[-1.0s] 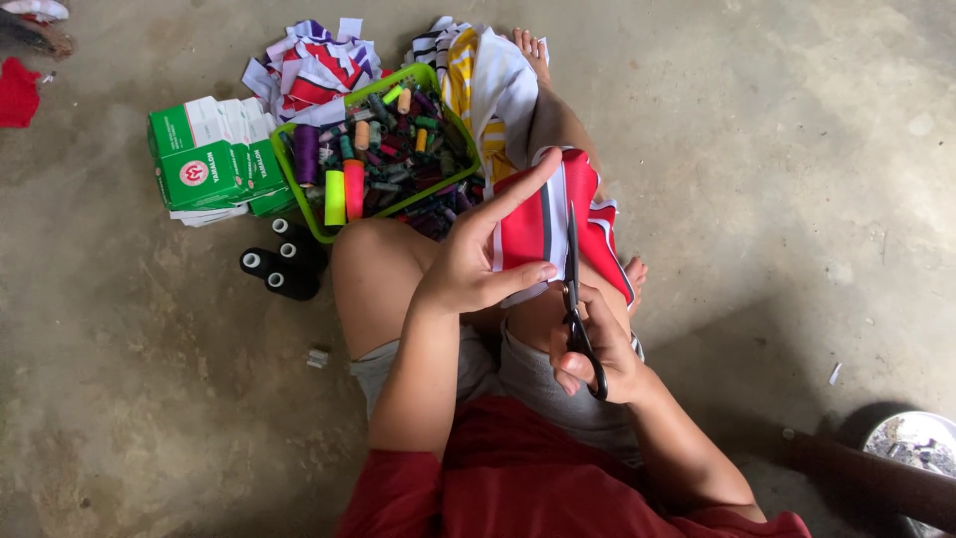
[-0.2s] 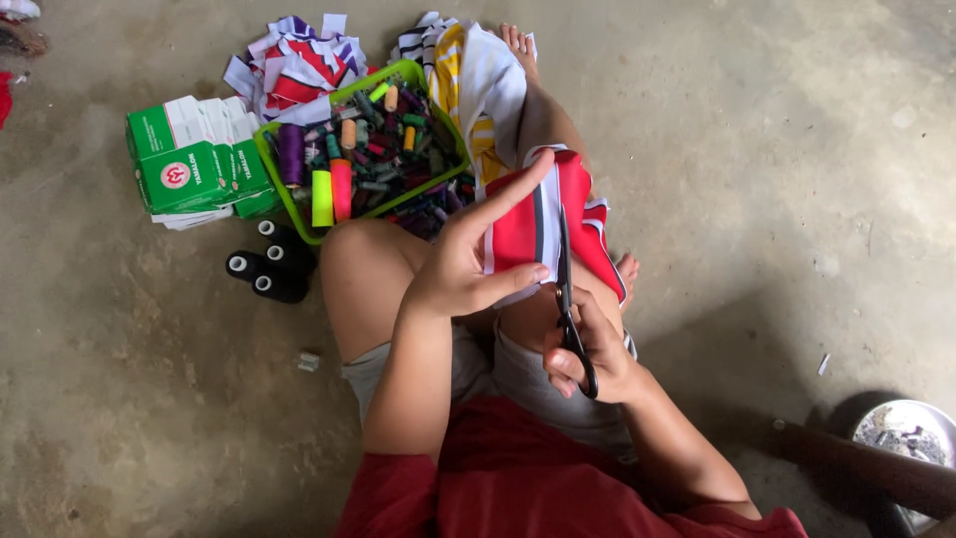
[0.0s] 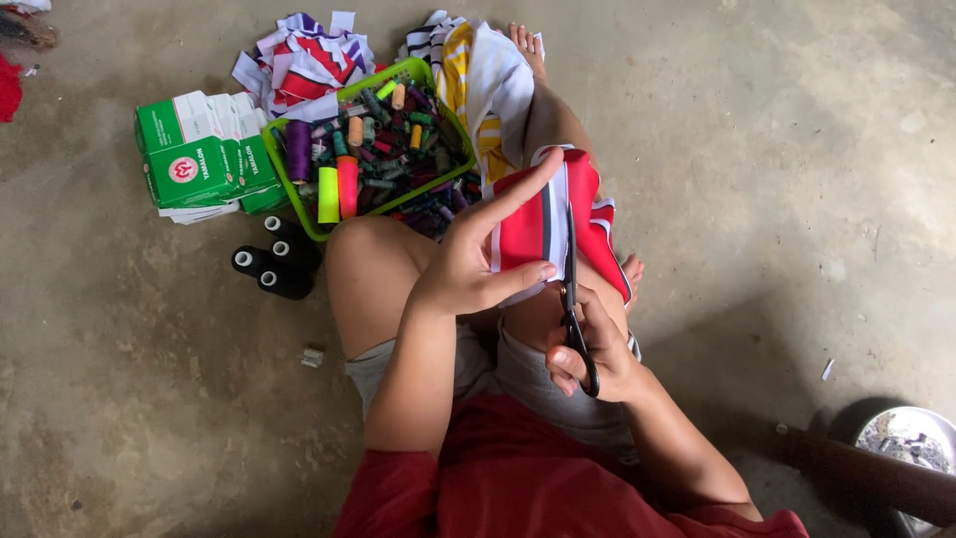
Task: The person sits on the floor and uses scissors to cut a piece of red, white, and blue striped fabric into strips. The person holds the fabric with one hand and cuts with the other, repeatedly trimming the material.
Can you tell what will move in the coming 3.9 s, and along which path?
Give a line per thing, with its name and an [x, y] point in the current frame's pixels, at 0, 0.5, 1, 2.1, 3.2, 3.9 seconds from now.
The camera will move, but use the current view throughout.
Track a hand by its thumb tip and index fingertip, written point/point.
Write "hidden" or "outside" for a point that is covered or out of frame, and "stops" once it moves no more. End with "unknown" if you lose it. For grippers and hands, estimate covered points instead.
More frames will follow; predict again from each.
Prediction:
black-handled scissors: [572, 311] [569, 309] [568, 306] [570, 310] [638, 190] [730, 181]
red striped fabric: [553, 221] [556, 220] [556, 218] [556, 215] [562, 189] [589, 163]
left hand: [556, 267]/[555, 160] [559, 239]/[559, 164] [561, 234]/[565, 163] [555, 226]/[558, 151] [540, 184]/[557, 115] [537, 205]/[554, 141]
right hand: [556, 355]/[551, 283] [554, 360]/[549, 283] [552, 356]/[549, 279] [558, 367]/[554, 285] [595, 235]/[633, 173] [693, 231]/[727, 168]

